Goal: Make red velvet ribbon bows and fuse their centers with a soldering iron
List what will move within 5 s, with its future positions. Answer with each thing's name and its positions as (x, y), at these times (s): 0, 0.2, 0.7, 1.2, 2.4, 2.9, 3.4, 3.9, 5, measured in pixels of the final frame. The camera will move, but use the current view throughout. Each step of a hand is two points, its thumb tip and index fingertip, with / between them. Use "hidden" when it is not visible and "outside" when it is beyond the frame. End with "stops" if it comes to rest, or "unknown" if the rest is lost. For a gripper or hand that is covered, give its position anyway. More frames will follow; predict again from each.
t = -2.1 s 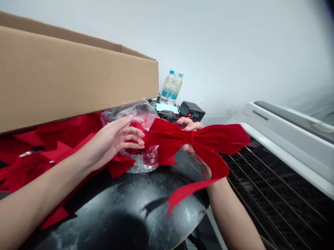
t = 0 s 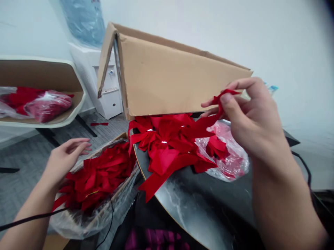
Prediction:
long red velvet ribbon strip: (206, 122) (219, 122) (292, 116) (283, 85) outside hidden hidden hidden hidden
red velvet bow: hidden hidden hidden hidden hidden hidden (179, 125) (294, 121) (275, 170)
left hand: (96, 148)/(95, 143) (132, 141)/(133, 136) (183, 133)/(180, 123) (220, 98)/(220, 99) (60, 112)/(67, 119) (151, 161)/(161, 142) (148, 148)/(155, 136) (155, 144)/(159, 136) (271, 169)/(263, 165)
right hand: (220, 97)/(223, 95) (252, 80)/(262, 79) outside unknown

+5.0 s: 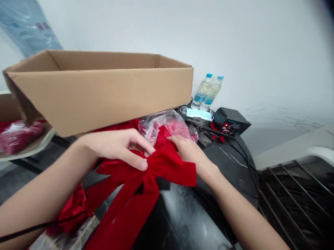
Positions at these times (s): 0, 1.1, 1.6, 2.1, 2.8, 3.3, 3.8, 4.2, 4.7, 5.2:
red velvet bow: (150, 169) (159, 158) (159, 158) (159, 158) (159, 158) (159, 162) (173, 177) (188, 167) (185, 173) (187, 170)
short red velvet ribbon piece: hidden (166, 139) (167, 140) (168, 142) (169, 146) (179, 171) (204, 201) (233, 179) (189, 170) (191, 169)
left hand: (144, 169)/(149, 165) (164, 147)/(165, 138) (164, 143)/(164, 139) (164, 144)/(166, 140) (163, 148)/(166, 140) (157, 167)/(164, 153) (167, 185)/(179, 178) (191, 160)/(194, 170) (193, 170)/(187, 168) (190, 163)/(185, 167)
right hand: (171, 147)/(167, 140) (171, 144)/(170, 141) (169, 142)/(168, 135) (170, 143)/(168, 141) (166, 149)/(165, 145) (177, 172)/(175, 172) (203, 205)/(199, 204) (237, 183)/(234, 183) (189, 173)/(187, 178) (194, 175)/(192, 178)

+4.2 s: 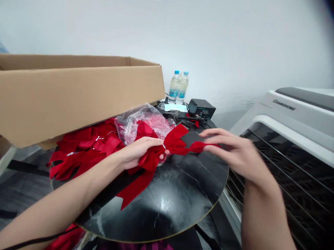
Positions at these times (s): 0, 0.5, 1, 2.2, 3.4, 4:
red velvet bow: (164, 148) (162, 154) (164, 152) (165, 151) (166, 161) (166, 168)
short red velvet ribbon piece: (198, 147) (165, 151) (168, 151) (167, 149) (169, 159) (167, 167)
left hand: (166, 142)/(169, 150) (168, 149)/(164, 149) (166, 145)/(162, 150) (165, 144)/(161, 147) (166, 154)/(163, 152) (166, 162)/(162, 161)
right hand: (201, 149)/(199, 150) (165, 153)/(166, 159) (171, 154)/(170, 158) (170, 154)/(170, 156) (170, 165)/(177, 171) (170, 168)/(176, 171)

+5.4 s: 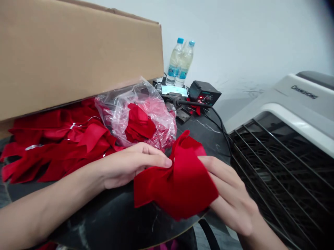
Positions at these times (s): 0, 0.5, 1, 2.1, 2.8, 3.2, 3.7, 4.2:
red velvet bow: (173, 169) (169, 159) (167, 149) (167, 163) (167, 165) (169, 164) (167, 166) (167, 156)
short red velvet ribbon piece: (173, 165) (170, 157) (175, 148) (168, 163) (168, 164) (171, 163) (168, 165) (170, 156)
left hand: (176, 163)/(171, 170) (176, 159)/(169, 159) (169, 145)/(163, 153) (176, 170)/(167, 170) (168, 170)/(169, 175) (170, 169)/(169, 177) (171, 175)/(171, 173) (172, 158)/(168, 160)

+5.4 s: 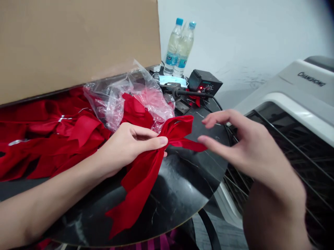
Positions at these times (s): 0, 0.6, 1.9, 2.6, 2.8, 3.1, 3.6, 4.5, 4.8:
red velvet bow: (166, 142) (167, 142) (158, 127) (156, 126) (157, 126) (157, 125) (161, 137) (168, 144) (167, 148)
short red velvet ribbon piece: (169, 142) (169, 143) (162, 125) (161, 123) (161, 123) (162, 124) (165, 137) (169, 146) (169, 150)
left hand: (173, 142)/(169, 145) (171, 140)/(169, 145) (162, 124)/(159, 123) (159, 125)/(156, 121) (159, 126)/(157, 123) (160, 128)/(156, 121) (167, 139)/(155, 110) (171, 149)/(167, 142) (173, 151)/(168, 146)
right hand: (201, 140)/(205, 132) (179, 145)/(173, 145) (160, 149)/(160, 145) (160, 140)/(152, 136) (161, 141)/(157, 145) (155, 179)/(154, 181) (179, 155)/(174, 152) (209, 140)/(209, 144) (196, 149)/(196, 144)

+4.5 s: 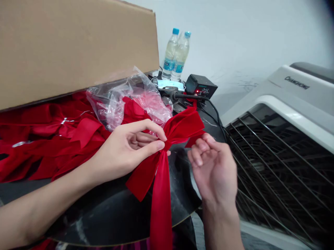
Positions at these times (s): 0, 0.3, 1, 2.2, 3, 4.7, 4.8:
red velvet bow: (166, 144) (165, 147) (163, 148) (161, 140) (162, 139) (152, 133) (152, 133)
short red velvet ribbon piece: (167, 144) (167, 148) (164, 148) (163, 140) (164, 139) (152, 133) (152, 133)
black soldering iron: (187, 96) (187, 96) (187, 96) (187, 96) (187, 96) (187, 126) (187, 127)
left hand: (168, 148)/(165, 141) (170, 149)/(165, 145) (164, 148)/(161, 146) (165, 138)/(155, 129) (165, 139)/(162, 139) (154, 135)/(155, 131) (153, 134)/(155, 131)
right hand: (204, 139)/(204, 143) (192, 148)/(192, 143) (200, 155)/(202, 149) (180, 150)/(180, 149) (190, 114)/(190, 124) unknown

